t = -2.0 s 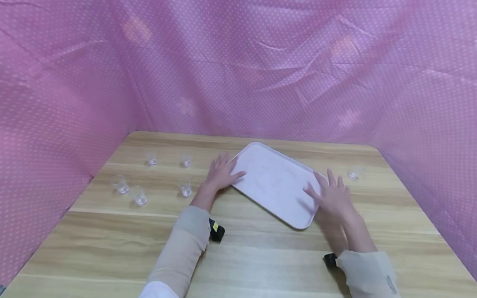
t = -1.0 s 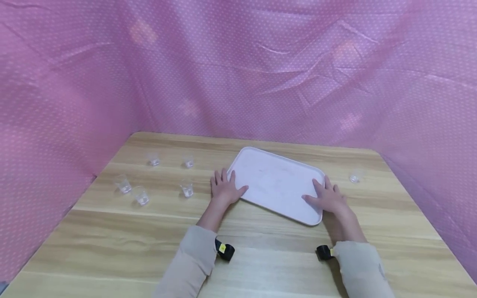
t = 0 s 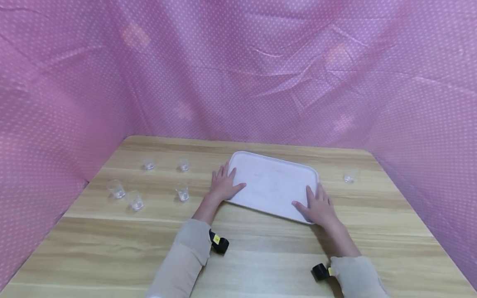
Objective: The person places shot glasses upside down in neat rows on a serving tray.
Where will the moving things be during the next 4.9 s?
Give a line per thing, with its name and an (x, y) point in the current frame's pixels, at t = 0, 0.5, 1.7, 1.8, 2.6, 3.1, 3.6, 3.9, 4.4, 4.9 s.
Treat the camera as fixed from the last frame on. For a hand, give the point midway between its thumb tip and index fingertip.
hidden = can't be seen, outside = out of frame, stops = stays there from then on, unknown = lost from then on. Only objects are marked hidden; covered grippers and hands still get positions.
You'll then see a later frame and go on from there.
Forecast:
left hand: (237, 175) (235, 180) (233, 184) (232, 184) (219, 186) stops

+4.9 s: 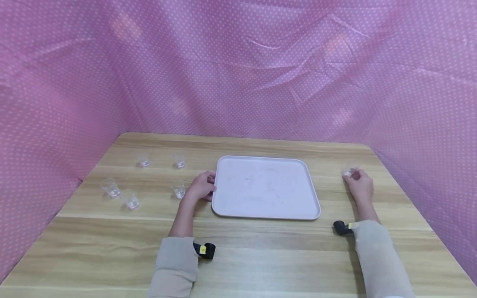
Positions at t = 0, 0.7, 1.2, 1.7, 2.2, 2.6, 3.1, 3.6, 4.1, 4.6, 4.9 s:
clear shot glass: (349, 171) (345, 175) (341, 177) (333, 172) (319, 169) (310, 168) (305, 169) (306, 173) (305, 177) stops
right hand: (345, 172) (340, 177) (334, 179) (326, 173) (312, 171) (307, 171) (308, 169) (306, 167) (303, 170) (302, 173) (305, 167)

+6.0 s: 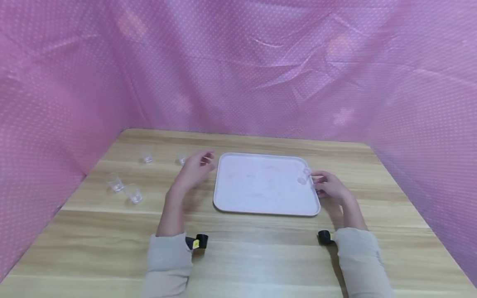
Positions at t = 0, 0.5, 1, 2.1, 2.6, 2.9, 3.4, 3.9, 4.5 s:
clear shot glass: (181, 186) (181, 186) (181, 186) (181, 186) (181, 186) (181, 185) (183, 185) (190, 182) (208, 174)
left hand: (211, 159) (183, 165) (181, 174) (181, 188) (181, 189) (182, 189) (183, 187) (191, 183) (208, 177)

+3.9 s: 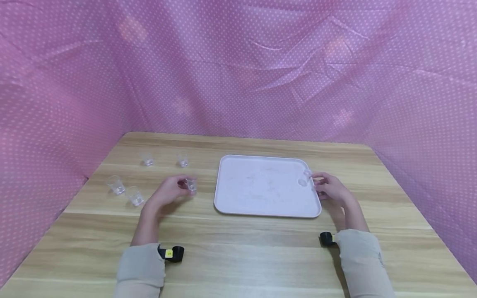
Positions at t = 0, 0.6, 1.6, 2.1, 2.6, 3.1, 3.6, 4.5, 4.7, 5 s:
clear shot glass: (191, 185) (208, 176) (258, 162) (276, 164) (282, 168) (286, 173) (292, 175) stops
left hand: (192, 186) (209, 179) (254, 169) (274, 170) (278, 166) (285, 166) (294, 169) (286, 162) (270, 156) (245, 151)

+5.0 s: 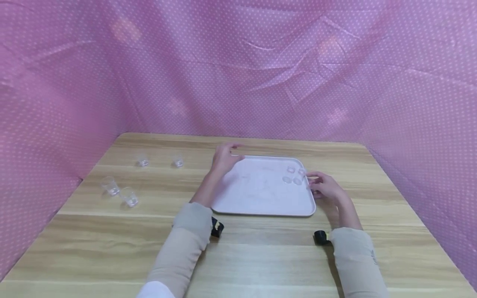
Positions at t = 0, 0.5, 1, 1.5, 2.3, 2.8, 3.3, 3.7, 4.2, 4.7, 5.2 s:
clear shot glass: (178, 161) (178, 161) (178, 161) (179, 161) (179, 160) (193, 155) (218, 152) (241, 152) (264, 155) (273, 162) (271, 165)
left hand: (239, 150) (190, 148) (173, 154) (176, 162) (178, 162) (193, 156) (215, 152) (238, 153) (262, 161) (268, 166) (267, 162)

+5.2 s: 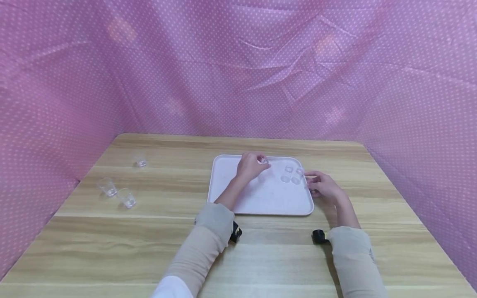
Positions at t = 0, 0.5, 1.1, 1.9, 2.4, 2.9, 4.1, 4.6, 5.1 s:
clear shot glass: (269, 165) (271, 169) (276, 172) stops
left hand: (265, 161) (271, 163) (277, 166) (267, 160) (229, 157) (173, 158) (127, 189) (130, 196) (129, 200)

